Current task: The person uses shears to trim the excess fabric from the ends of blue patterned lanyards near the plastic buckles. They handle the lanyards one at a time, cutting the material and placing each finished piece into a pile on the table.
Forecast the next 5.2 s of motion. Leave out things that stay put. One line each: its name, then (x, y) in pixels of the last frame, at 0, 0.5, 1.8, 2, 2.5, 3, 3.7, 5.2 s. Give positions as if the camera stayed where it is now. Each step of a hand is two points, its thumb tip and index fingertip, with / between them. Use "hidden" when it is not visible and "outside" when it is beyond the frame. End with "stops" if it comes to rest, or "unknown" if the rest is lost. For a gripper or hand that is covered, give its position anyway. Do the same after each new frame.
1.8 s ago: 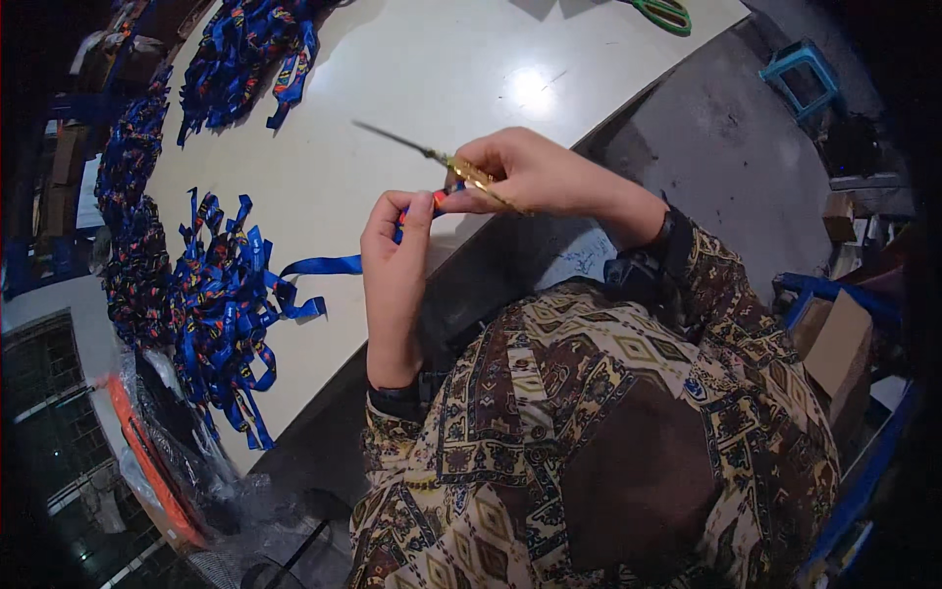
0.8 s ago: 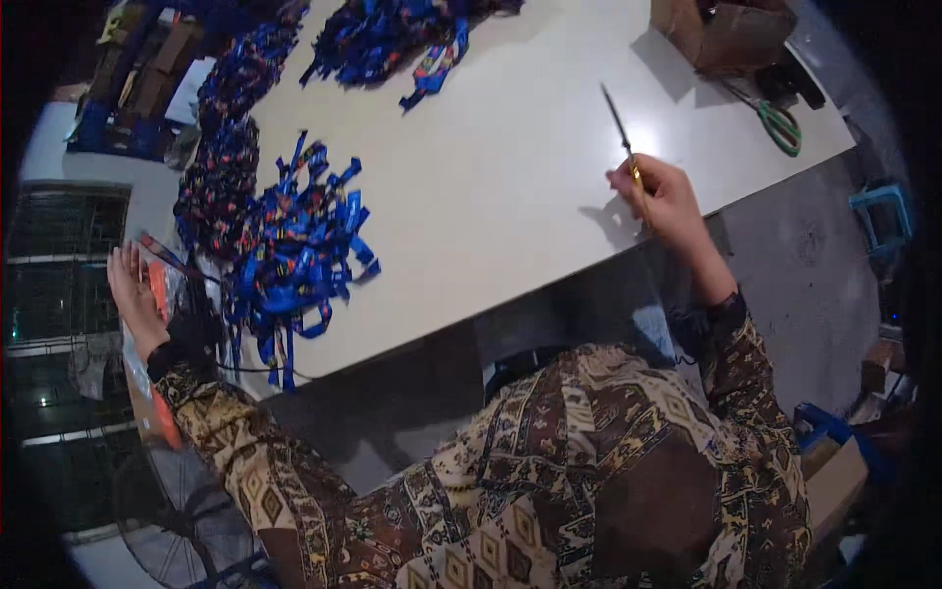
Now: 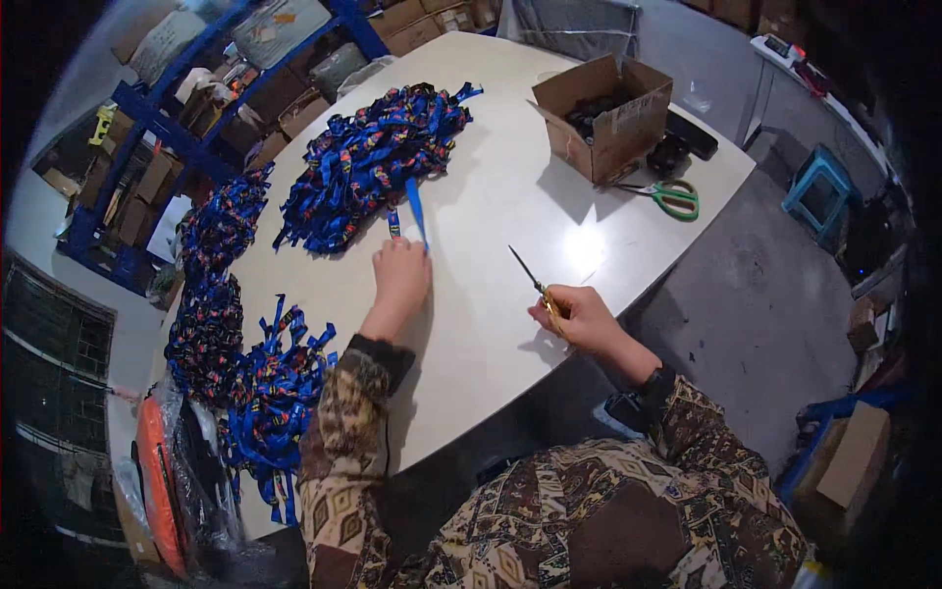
gold-handled shears: (546, 296) (507, 283) (493, 347) (496, 331) (528, 300) (532, 305) (519, 398) (520, 410)
blue patterned lanyard: (417, 211) (480, 315) (466, 380) (466, 380) (473, 379) (453, 381) stops
left hand: (426, 257)/(418, 257) (530, 400)/(524, 391) (465, 382)/(465, 351) (452, 382)/(455, 357) (452, 389)/(469, 387) (431, 378)/(470, 380) (431, 369)/(462, 350) (439, 380)/(462, 365)
right hand: (532, 312)/(552, 318) (500, 296)/(499, 316) (505, 379)/(501, 370) (512, 368)/(505, 354) (520, 339)/(512, 333) (518, 334)/(516, 331) (544, 396)/(544, 448) (529, 432)/(556, 444)

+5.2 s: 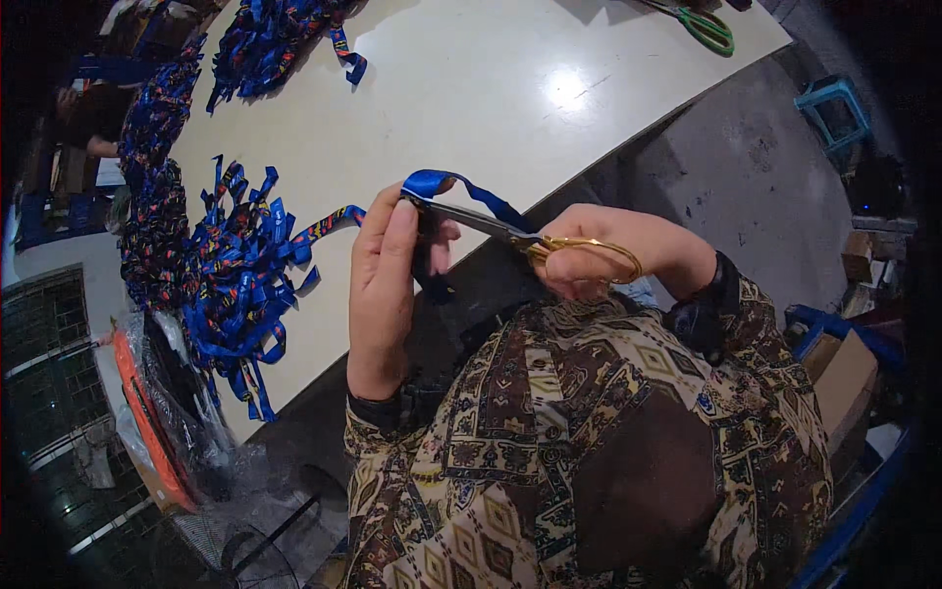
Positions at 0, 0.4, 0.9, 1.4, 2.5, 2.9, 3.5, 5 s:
gold-handled shears: (527, 240) (534, 231) (488, 176) (479, 185) (552, 229) (552, 233) (547, 237) (547, 119)
blue patterned lanyard: (424, 184) (428, 186) (474, 214) (482, 224) (447, 191) (456, 186) (455, 192) (474, 207)
left hand: (404, 200)/(439, 177) (405, 200)/(435, 191) (456, 205)/(464, 215) (480, 239)/(471, 242) (421, 201)/(434, 223) (432, 200)/(439, 221) (435, 210)/(432, 221) (446, 216)/(449, 236)
right hand: (544, 273)/(577, 293) (543, 266)/(572, 279) (487, 224)/(486, 227) (490, 242)/(486, 237) (584, 230)/(593, 290) (563, 232)/(597, 294) (548, 258)/(590, 289) (534, 159)/(534, 191)

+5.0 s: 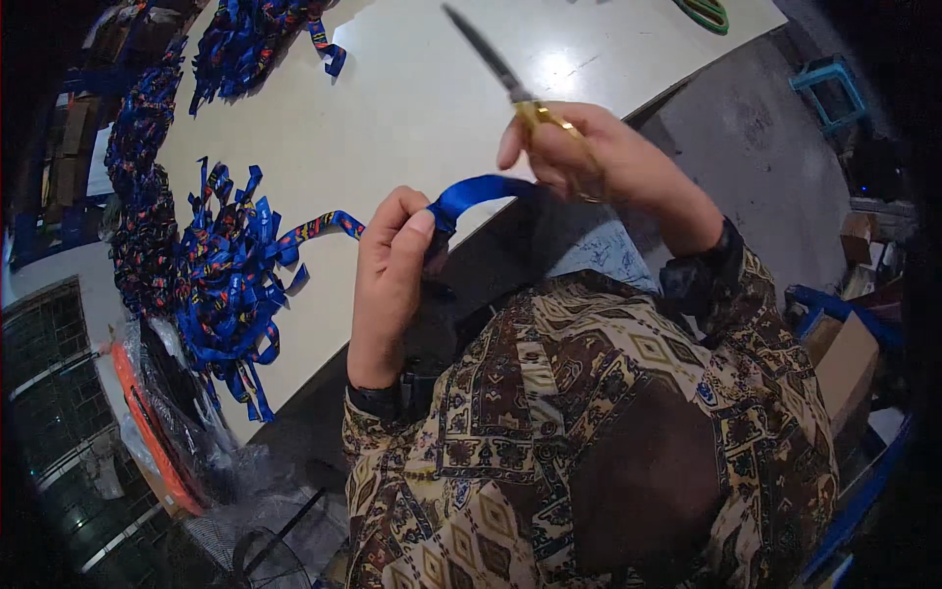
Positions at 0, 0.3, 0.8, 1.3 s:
gold-handled shears: (525, 103) (546, 226) (535, 229) (537, 234)
right hand: (512, 147)/(516, 179) (558, 224)/(592, 285) (542, 233)/(591, 288) (540, 239)/(590, 288)

